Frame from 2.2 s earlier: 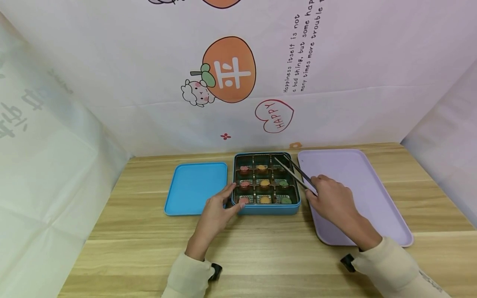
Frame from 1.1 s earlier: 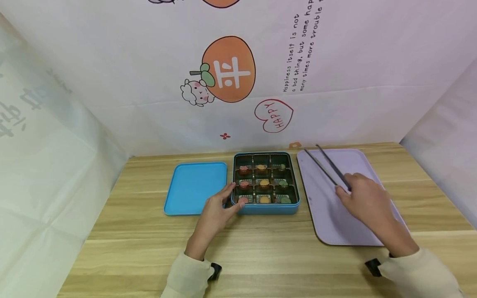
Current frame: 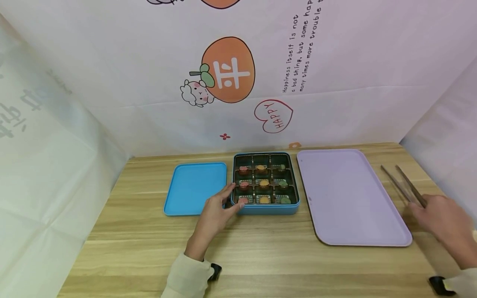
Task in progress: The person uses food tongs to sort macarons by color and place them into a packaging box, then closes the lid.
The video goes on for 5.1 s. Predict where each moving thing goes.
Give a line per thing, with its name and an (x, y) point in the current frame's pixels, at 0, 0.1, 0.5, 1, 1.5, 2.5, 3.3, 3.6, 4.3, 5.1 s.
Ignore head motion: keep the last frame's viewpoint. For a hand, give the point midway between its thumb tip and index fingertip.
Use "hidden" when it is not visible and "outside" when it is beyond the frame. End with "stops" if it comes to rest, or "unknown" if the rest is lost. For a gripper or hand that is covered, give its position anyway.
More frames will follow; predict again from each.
blue square box lid: (197, 189) (197, 189) (197, 189) (197, 189) (197, 189) (197, 189) (197, 189) (196, 188) (194, 188) (177, 191)
left hand: (244, 192) (244, 192) (244, 192) (244, 192) (240, 195) (195, 210) (186, 206) (188, 204) (185, 204) (165, 207)
right hand: (424, 207) (424, 207) (425, 203) (427, 203) (386, 184) (223, 222) (209, 205) (210, 203) (211, 201) (214, 189)

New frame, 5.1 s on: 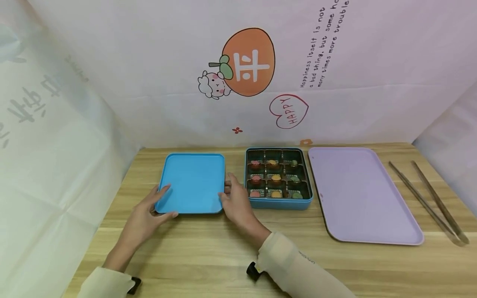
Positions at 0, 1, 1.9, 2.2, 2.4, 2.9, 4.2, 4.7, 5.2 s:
blue square box lid: (192, 183) (202, 188) (239, 194) (258, 185) (268, 178) (286, 163) (280, 166) (280, 170) (279, 172)
left hand: (179, 199) (165, 195) (200, 202) (218, 192) (227, 184) (243, 166) (258, 185) (260, 189) (260, 189)
right hand: (227, 182) (244, 184) (282, 191) (302, 186) (312, 181) (320, 163) (308, 181) (307, 185) (306, 188)

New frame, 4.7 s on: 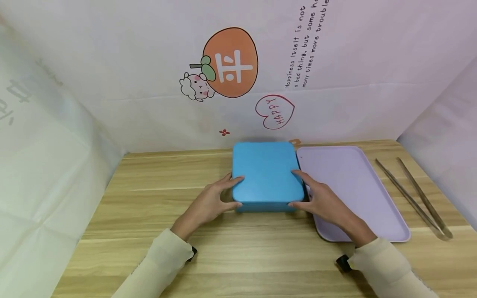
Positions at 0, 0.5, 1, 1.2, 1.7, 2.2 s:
left hand: (248, 192) (248, 192) (250, 194) (251, 189) (262, 168) unknown
right hand: (295, 186) (295, 189) (294, 193) (291, 190) (274, 168) unknown

